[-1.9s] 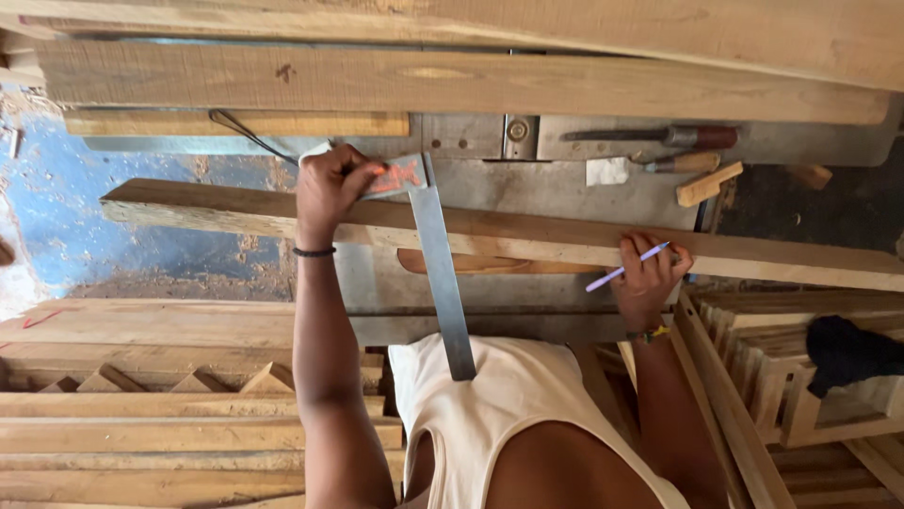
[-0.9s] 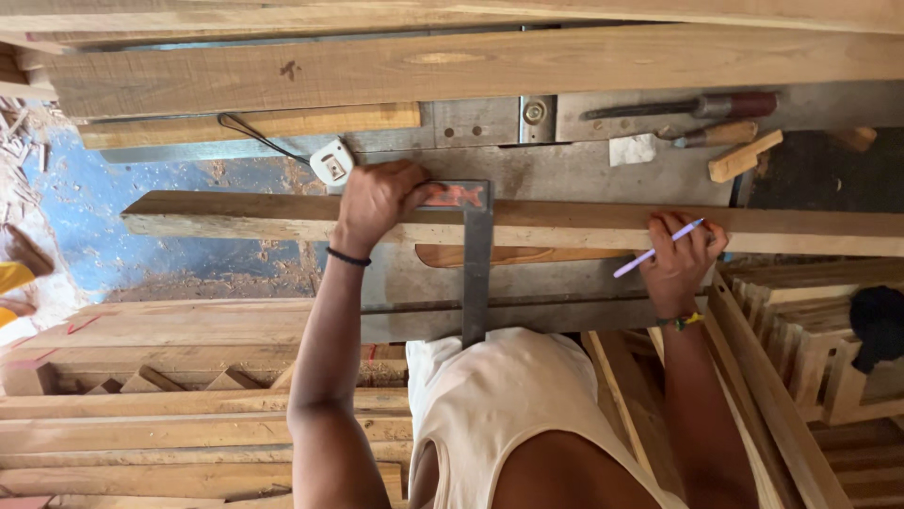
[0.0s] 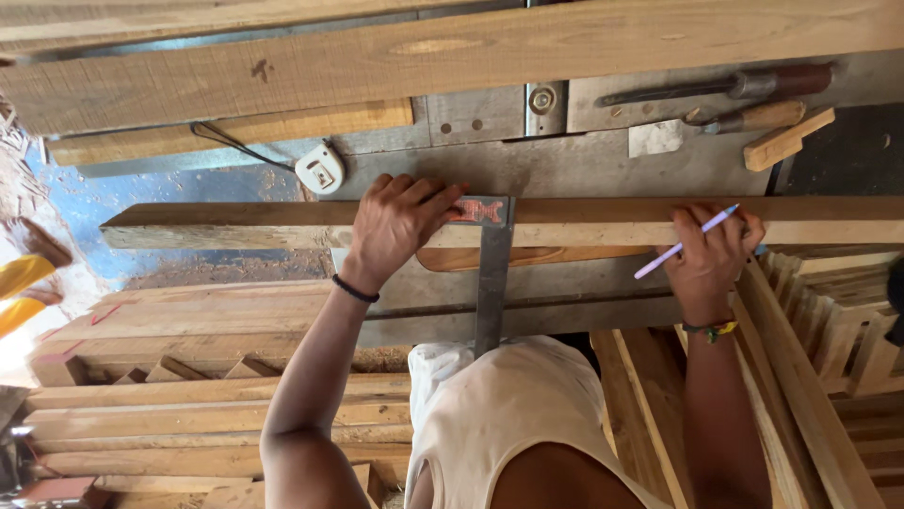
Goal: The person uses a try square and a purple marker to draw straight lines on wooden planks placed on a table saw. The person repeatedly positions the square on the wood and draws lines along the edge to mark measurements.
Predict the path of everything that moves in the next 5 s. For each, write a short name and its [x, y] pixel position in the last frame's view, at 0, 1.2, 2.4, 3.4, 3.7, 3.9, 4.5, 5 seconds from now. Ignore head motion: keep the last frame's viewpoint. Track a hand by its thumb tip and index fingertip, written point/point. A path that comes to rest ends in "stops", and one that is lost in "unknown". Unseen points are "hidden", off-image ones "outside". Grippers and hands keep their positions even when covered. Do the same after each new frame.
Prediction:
metal try square: [494, 254] [505, 239] [497, 248] [505, 256] stops
purple marker pen: [686, 242] [698, 230] [561, 287] [557, 293] [555, 308] [559, 312] [556, 281] [557, 308]
right hand: [659, 230]/[679, 215] [637, 232]/[691, 187] [539, 255]/[544, 244] [536, 259]/[543, 248] [535, 271]/[542, 264] [538, 280]/[543, 274] [534, 253]/[546, 243] [536, 276]/[545, 268]

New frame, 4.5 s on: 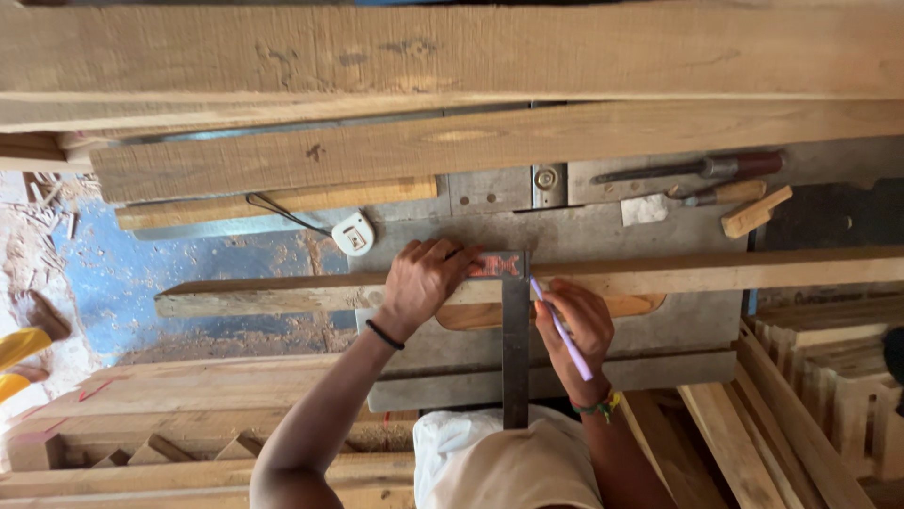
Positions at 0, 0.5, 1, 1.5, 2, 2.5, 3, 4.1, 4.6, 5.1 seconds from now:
metal try square: [514, 308] [514, 306] [516, 309] [526, 303] [539, 307] [604, 312] [601, 296] [597, 301] [602, 310] [600, 309]
purple marker pen: [559, 327] [561, 352] [642, 347] [759, 287] [730, 282] [725, 289] [731, 277] [692, 323] [648, 339] [673, 352]
long narrow wooden plank: [554, 279] [554, 279] [554, 279] [566, 285] [562, 287] [613, 291] [615, 281] [625, 281] stops
left hand: [476, 270]/[476, 249] [476, 266]/[474, 247] [478, 264]/[473, 250] [485, 260]/[470, 257] [497, 258]/[483, 257] [565, 266]/[543, 269] [559, 262]/[549, 250] [557, 261]/[542, 253] stops
right hand: [538, 302]/[548, 292] [541, 324]/[548, 316] [626, 323]/[637, 304] [750, 263]/[743, 253] [714, 256]/[714, 261] [713, 259]/[713, 262] [712, 253]/[711, 255] [684, 314]/[670, 279] [628, 313]/[632, 298] [649, 319]/[652, 309]

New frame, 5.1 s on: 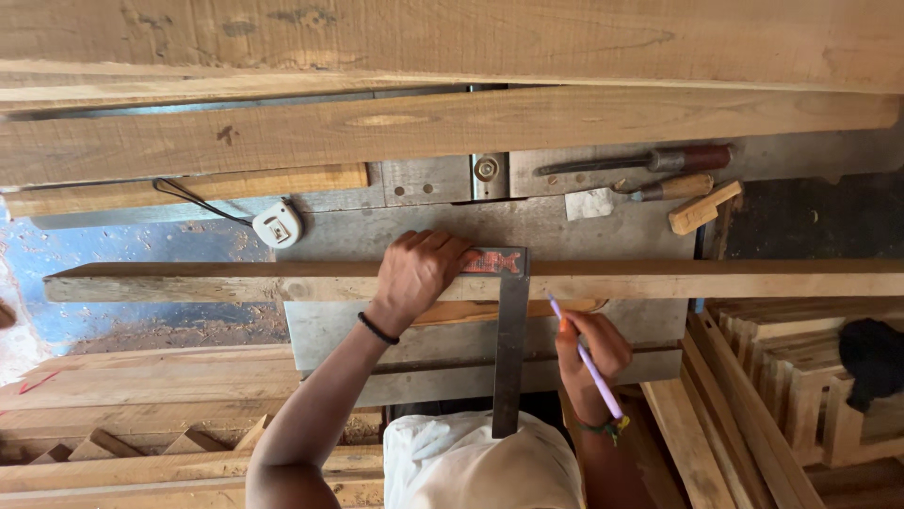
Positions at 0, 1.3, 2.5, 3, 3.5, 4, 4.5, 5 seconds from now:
metal try square: [513, 308] [479, 386] [534, 410] [495, 406] [488, 403] [550, 356] [733, 297] [762, 284]
purple marker pen: [583, 355] hidden [833, 294] [843, 258] [842, 297] [858, 268] [890, 321] [894, 258]
long narrow wooden plank: [545, 280] [539, 290] [466, 302] [447, 298] [448, 313] [484, 305] [563, 323] [550, 258]
left hand: [475, 255]/[459, 252] [417, 331]/[406, 332] [465, 373]/[455, 375] [425, 368]/[416, 369] [425, 362]/[414, 363] [496, 303]/[482, 304] [684, 243]/[672, 240] [724, 259]/[720, 237]
right hand: [563, 320]/[565, 309] [857, 303]/[859, 278] [819, 263]/[775, 256] [797, 262]/[782, 242] [809, 269]/[806, 263] [850, 253]/[841, 256] [888, 282]/[882, 274] [860, 252]/[856, 229]

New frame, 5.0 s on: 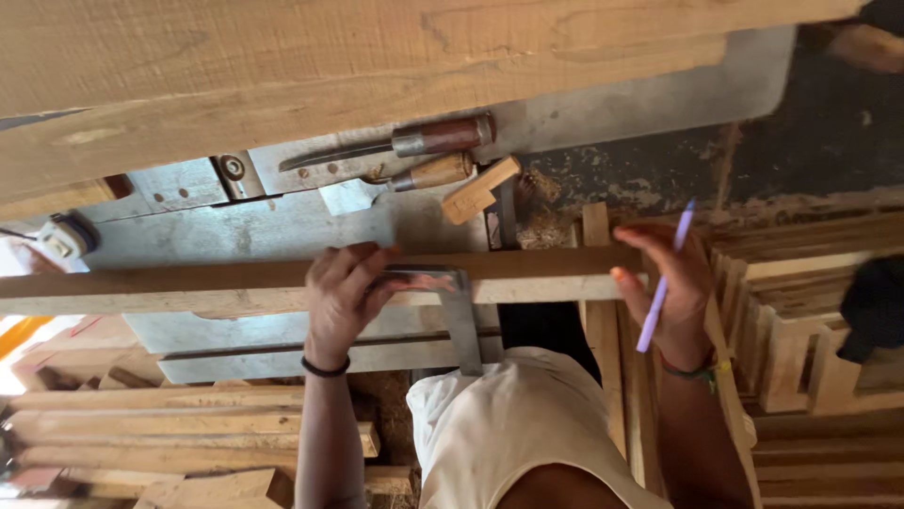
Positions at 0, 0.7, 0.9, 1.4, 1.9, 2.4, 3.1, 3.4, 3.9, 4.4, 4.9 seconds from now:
metal try square: [458, 308] [475, 304] [483, 315] [491, 326] [488, 326] [488, 326] [489, 320] [488, 322] stops
purple marker pen: [665, 277] [608, 288] [612, 292] [618, 291] [616, 299] [635, 321] [588, 372] [566, 358] [539, 362] [533, 363] [522, 390]
long narrow wooden plank: [184, 287] [166, 293] [155, 302] [160, 309] [157, 303] [165, 303] stops
left hand: [409, 280]/[395, 255] [426, 266]/[419, 250] [432, 273]/[437, 254] [437, 300]/[458, 278] [443, 336]/[456, 278] [444, 330]/[454, 275] stops
right hand: [618, 268]/[632, 232] [569, 266]/[581, 256] [576, 266]/[593, 260] [592, 265]/[599, 263] [590, 269]/[600, 264] [602, 310]/[646, 267] [591, 389]/[573, 312] [546, 330]/[555, 310] [519, 334]/[529, 316] [513, 331]/[524, 315] [509, 358]/[515, 346]

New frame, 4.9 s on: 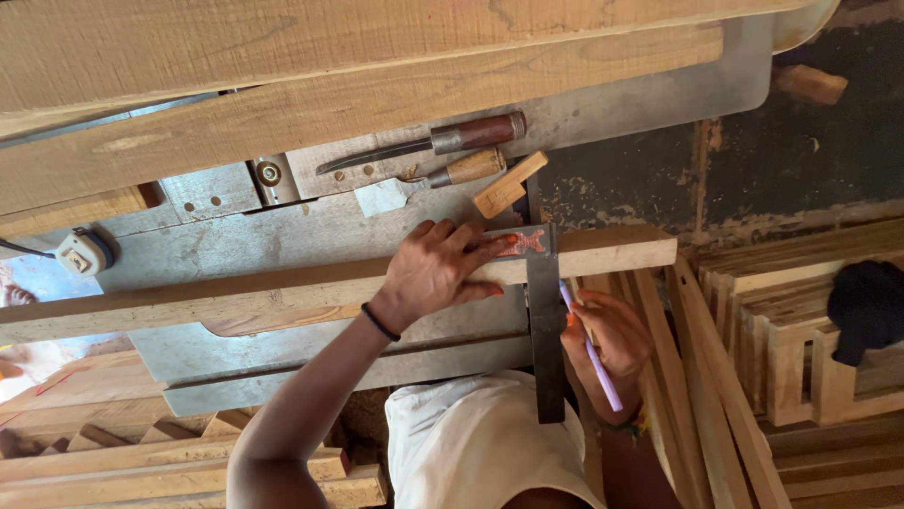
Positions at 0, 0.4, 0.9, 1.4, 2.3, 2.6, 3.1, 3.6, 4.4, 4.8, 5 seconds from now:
metal try square: [542, 287] [545, 291] [554, 299] [557, 305] [589, 269] [586, 260] [562, 266] [629, 261] [636, 268] stops
purple marker pen: [590, 345] [610, 329] [610, 356] [719, 381] [674, 252] [675, 248] [719, 221] [674, 252] [696, 254] [687, 253] [685, 252]
long narrow wooden plank: [205, 303] [205, 303] [205, 303] [205, 303] [227, 308] [226, 308] [234, 296] [228, 323] [233, 296] stops
left hand: [501, 294]/[509, 241] [501, 295]/[512, 242] [508, 298]/[517, 242] [509, 301]/[524, 242] [551, 287]/[554, 233] [534, 260]/[548, 233] [494, 264]/[508, 252] [570, 251]/[583, 228] [568, 246]/[588, 237] stops
right hand: [572, 317]/[577, 304] [592, 293]/[603, 285] [578, 327]/[587, 323] [721, 347]/[717, 317] [646, 238]/[643, 226] [643, 240]/[646, 233] [695, 228]/[689, 193] [641, 252]/[643, 231] [661, 249]/[664, 241] [656, 240]/[660, 237] [653, 242]/[658, 238]

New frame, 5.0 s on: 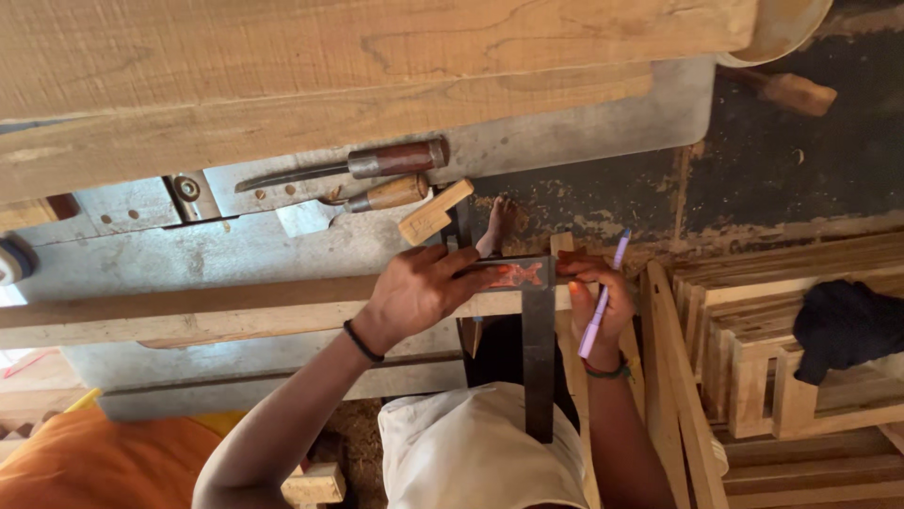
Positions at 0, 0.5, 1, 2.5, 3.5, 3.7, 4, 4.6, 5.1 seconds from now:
metal try square: [538, 314] [541, 319] [538, 320] [541, 329] [546, 337] [550, 336] [545, 349] [450, 392] [231, 319]
purple marker pen: [605, 294] [610, 294] [609, 295] [599, 382] [606, 377] [611, 380] [623, 422] [501, 442] [359, 399]
left hand: [478, 285]/[496, 273] [477, 284]/[498, 275] [479, 284]/[500, 273] [480, 288]/[500, 277] [490, 290]/[506, 279] [492, 287]/[509, 276] [491, 296]/[511, 287] [356, 395]/[363, 399] [147, 307]/[139, 294]
right hand: [573, 281]/[581, 276] [576, 279]/[584, 275] [577, 278]/[586, 275] [579, 346]/[576, 328] [585, 339]/[584, 329] [577, 350]/[578, 344] [601, 395]/[616, 363] [490, 413]/[493, 412] [326, 381]/[340, 360]

